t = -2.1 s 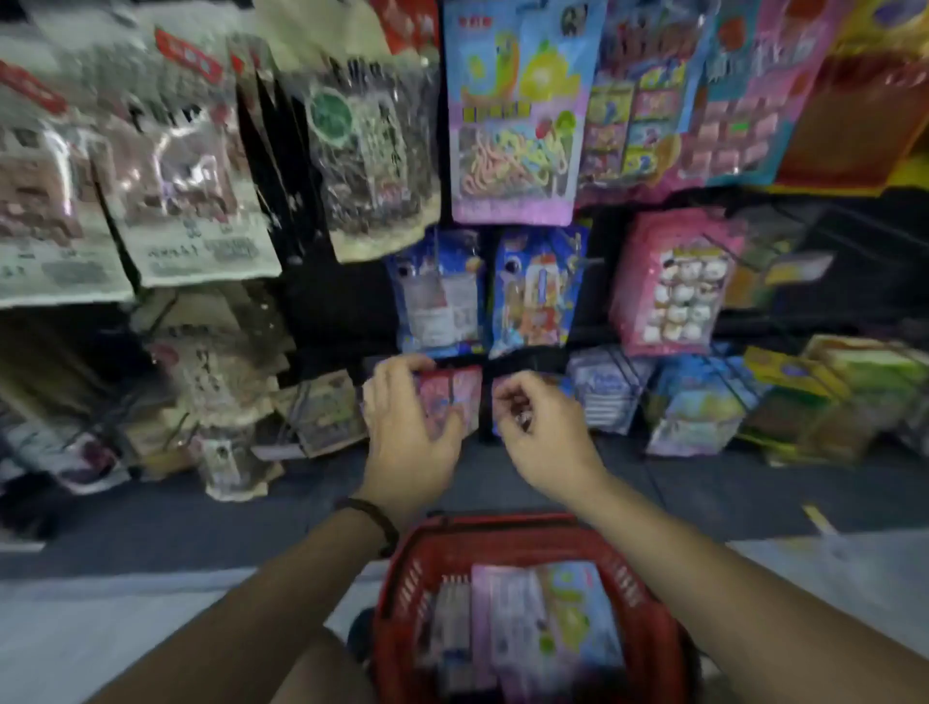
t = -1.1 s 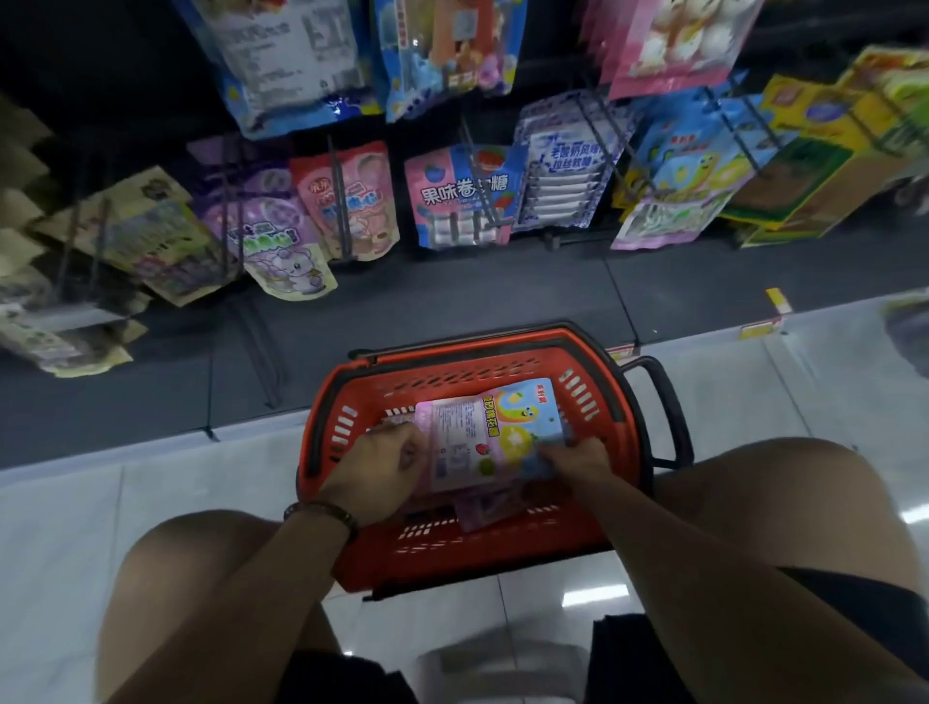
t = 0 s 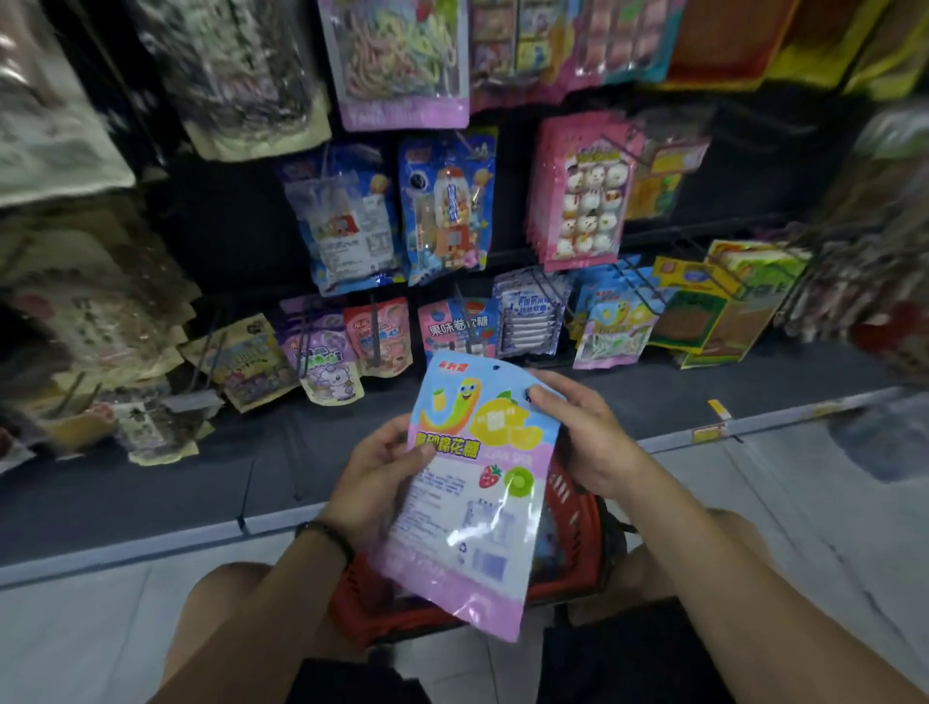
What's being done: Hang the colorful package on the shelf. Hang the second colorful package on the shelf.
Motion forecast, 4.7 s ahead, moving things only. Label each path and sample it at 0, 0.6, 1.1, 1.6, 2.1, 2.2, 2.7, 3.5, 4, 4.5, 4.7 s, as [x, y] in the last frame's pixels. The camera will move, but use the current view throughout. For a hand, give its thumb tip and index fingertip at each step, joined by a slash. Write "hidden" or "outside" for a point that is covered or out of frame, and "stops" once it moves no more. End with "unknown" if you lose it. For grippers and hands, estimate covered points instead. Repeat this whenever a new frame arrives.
pastel blue and pink marshmallow bag: [472, 491] [480, 385] [472, 370] [461, 344] [435, 261] [434, 231] [429, 152] [415, 130] [411, 93] stops
left hand: [438, 457]/[441, 431] [449, 415]/[408, 389] [425, 382]/[436, 376] [410, 293]/[419, 285] [371, 53]/[372, 68] outside/[367, 22] outside outside [433, 185]/[425, 161] [423, 506]/[431, 497] [419, 529]/[428, 520]
right hand: [524, 393]/[511, 386] [499, 394]/[496, 382] [501, 323]/[547, 284] [496, 283]/[489, 286] [473, 84]/[462, 100] [464, 23]/[456, 54] outside outside [481, 186]/[485, 174] [504, 502]/[503, 505] [519, 529]/[515, 531]

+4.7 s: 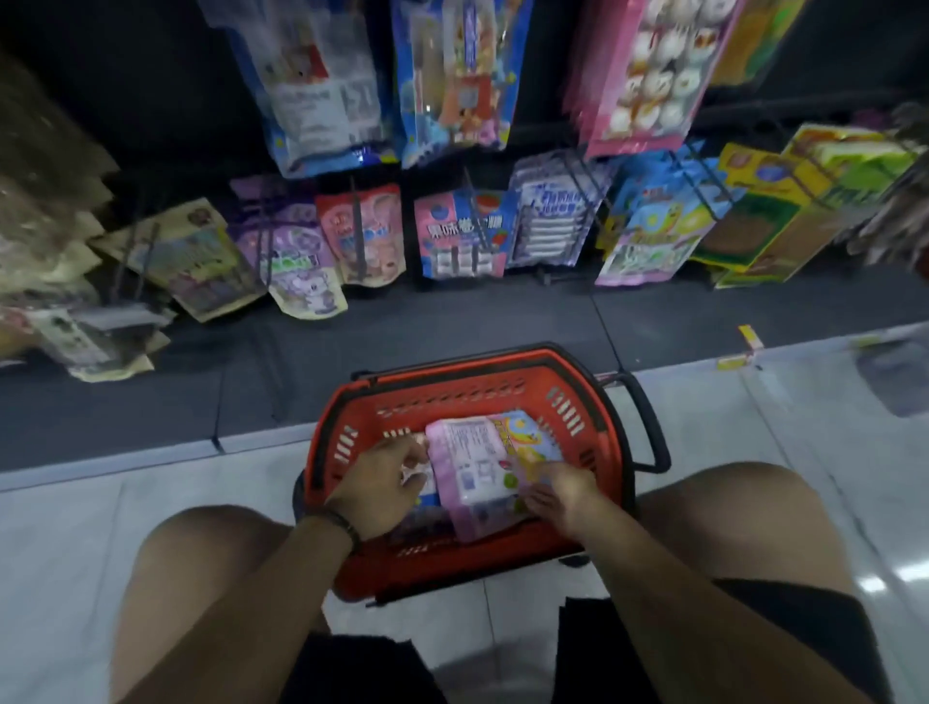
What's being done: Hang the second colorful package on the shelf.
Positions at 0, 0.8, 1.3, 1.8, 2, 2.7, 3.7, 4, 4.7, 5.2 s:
pastel blue and pink marshmallow bag: [491, 457] [491, 439] [473, 448] [455, 430] [465, 414] [475, 455] [462, 109] outside outside outside
left hand: [415, 476]/[425, 466] [430, 451]/[437, 450] [427, 438]/[420, 428] [425, 455]/[408, 428] [434, 479]/[387, 445] [446, 482]/[451, 466] outside unknown
right hand: [530, 473]/[525, 476] [506, 467]/[503, 474] [526, 428]/[510, 424] [511, 459]/[498, 438] [515, 454]/[505, 432] [525, 442]/[522, 439] outside unknown

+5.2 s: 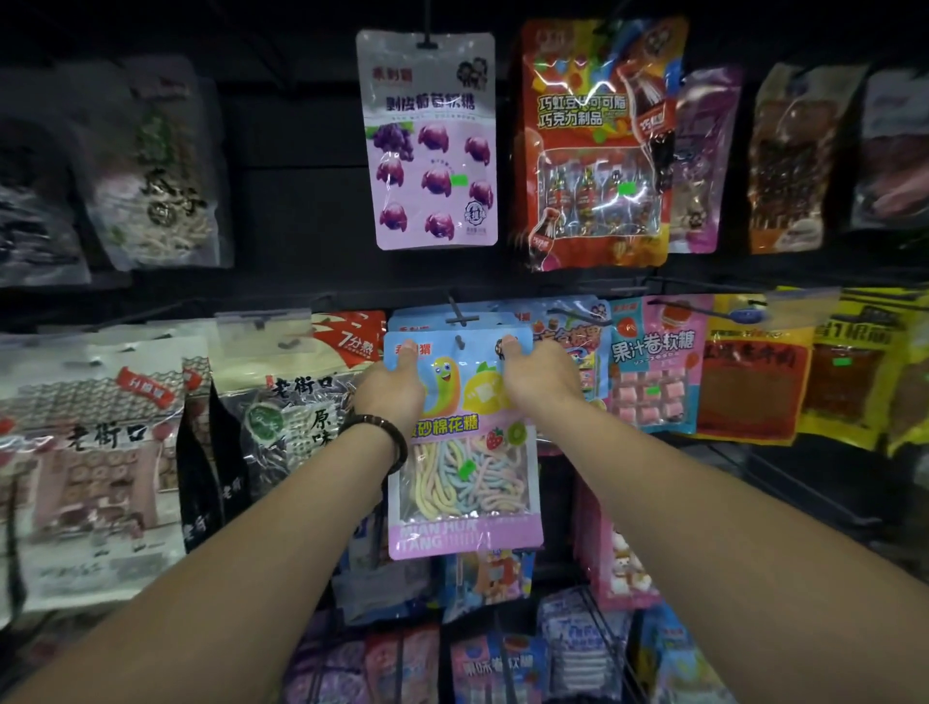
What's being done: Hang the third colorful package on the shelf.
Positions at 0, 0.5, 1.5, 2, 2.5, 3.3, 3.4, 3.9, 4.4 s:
left hand: [403, 334]/[394, 372] [434, 550]/[400, 496] outside outside outside outside outside outside outside
right hand: [513, 331]/[526, 365] [515, 527]/[535, 520] outside outside outside outside outside outside outside

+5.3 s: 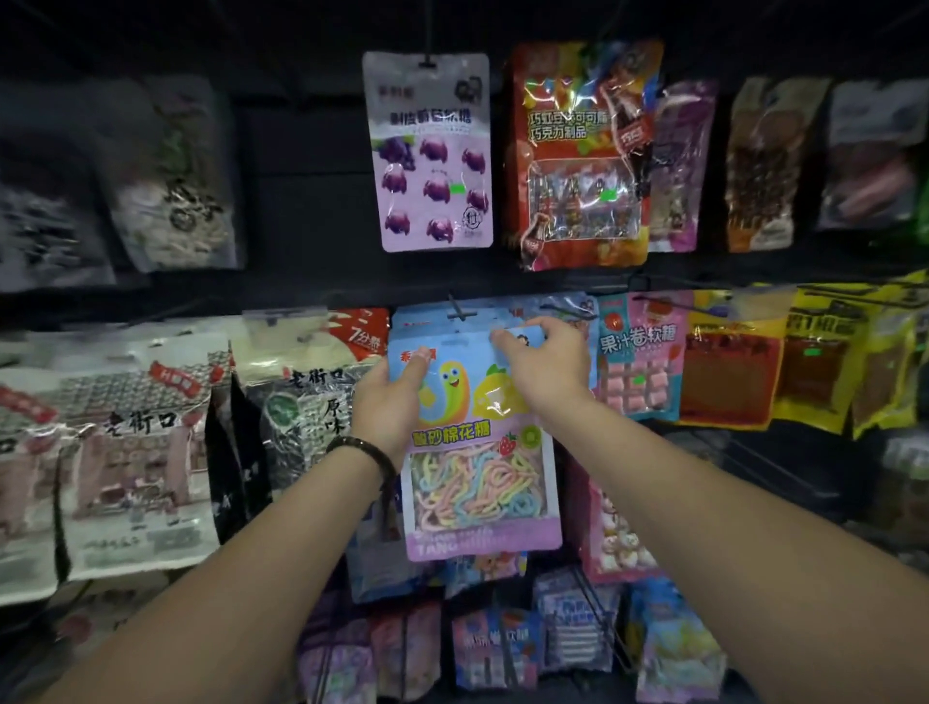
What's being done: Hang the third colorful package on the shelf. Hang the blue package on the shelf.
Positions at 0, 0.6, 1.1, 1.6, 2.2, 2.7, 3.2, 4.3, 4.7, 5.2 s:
pastel blue and pink marshmallow bag: [473, 443] [465, 430] [462, 421] stops
left hand: [428, 346]/[432, 355] [414, 335]/[418, 344] [425, 429]/[393, 398] outside outside outside outside outside outside outside
right hand: [495, 322]/[512, 333] [491, 319]/[509, 321] [503, 412]/[541, 364] outside outside outside outside outside outside outside

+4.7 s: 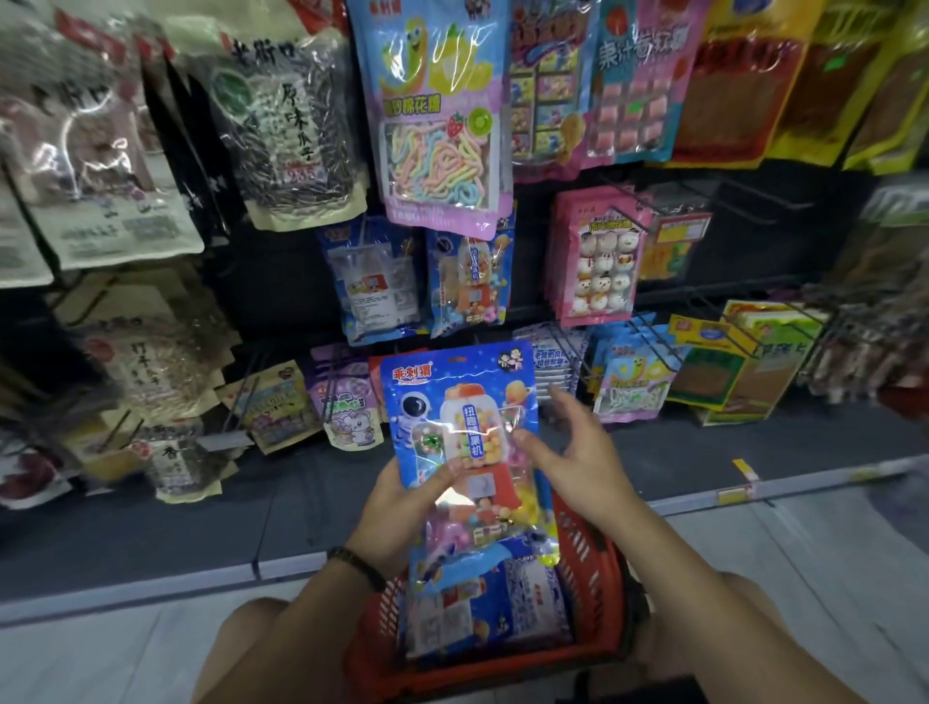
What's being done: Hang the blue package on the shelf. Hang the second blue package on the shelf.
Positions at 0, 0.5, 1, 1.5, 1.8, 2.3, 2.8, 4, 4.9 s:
dark blue gumball machine candy bag: [469, 457] [472, 432] [491, 343] [495, 314] [492, 298] [485, 287] stops
dark blue gumball machine candy bag: [457, 613] [457, 613] [457, 613] [457, 613] [457, 613] [457, 613] [457, 613] [463, 580] [472, 511]
left hand: [455, 467]/[452, 451] [442, 421]/[440, 403] [458, 288]/[457, 302] [456, 266]/[461, 281] [457, 245]/[451, 273] [450, 280]/[425, 298] [438, 504]/[431, 512] [425, 551]/[412, 543] [460, 505]/[430, 486]
right hand: [514, 429]/[537, 393] [514, 386]/[528, 416] [531, 286]/[524, 310] [530, 257]/[541, 288] [521, 244]/[526, 274] [515, 276]/[535, 278] [500, 482]/[504, 509] [494, 558]/[482, 555] [509, 498]/[495, 498]

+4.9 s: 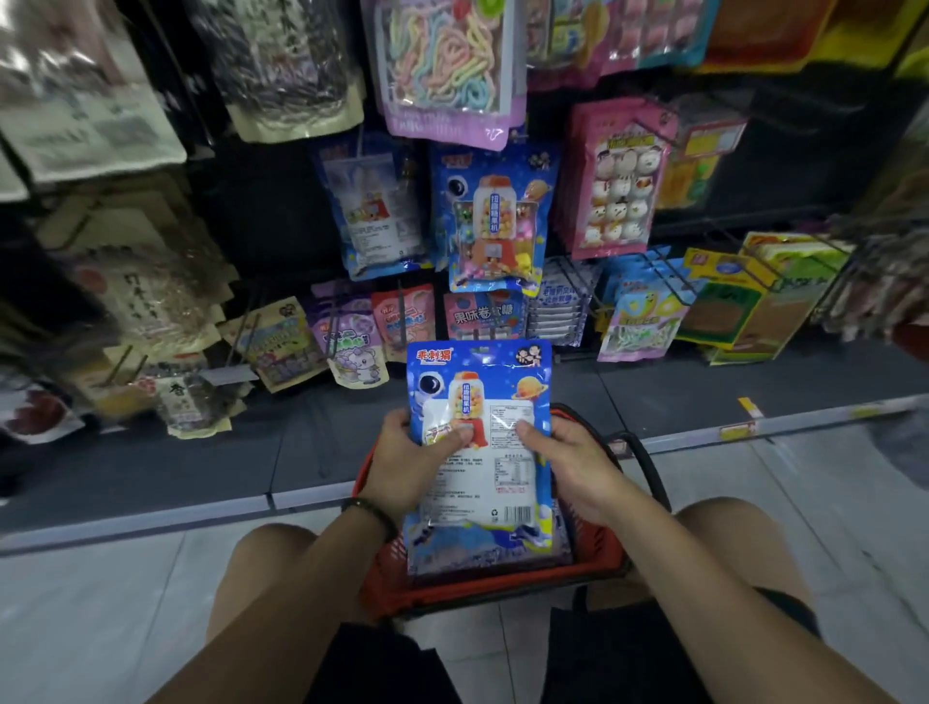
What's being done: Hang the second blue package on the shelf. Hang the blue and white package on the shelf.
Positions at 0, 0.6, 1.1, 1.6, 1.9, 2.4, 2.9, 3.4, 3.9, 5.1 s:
dark blue gumball machine candy bag: [479, 443] [489, 425] [498, 399] [501, 301] [507, 258] [504, 245] [496, 229] [498, 246] stops
blue and white patterned candy bag: [479, 552] [479, 552] [479, 552] [479, 552] [479, 552] [479, 552] [479, 552] [479, 552] [468, 542] [496, 516]
left hand: [468, 431]/[438, 415] [465, 415]/[477, 413] [464, 370]/[464, 358] [464, 247]/[471, 248] [467, 203]/[476, 211] [461, 199]/[468, 205] [456, 230]/[437, 239] [437, 462]/[439, 464] [445, 491]/[441, 495] [483, 517]/[470, 479]
right hand: [518, 425]/[504, 426] [527, 397]/[541, 383] [542, 368]/[533, 360] [547, 234]/[537, 243] [553, 192]/[546, 216] [545, 178]/[541, 205] [540, 231]/[557, 231] [508, 489]/[509, 499] [495, 535]/[504, 542] [533, 456]/[523, 448]

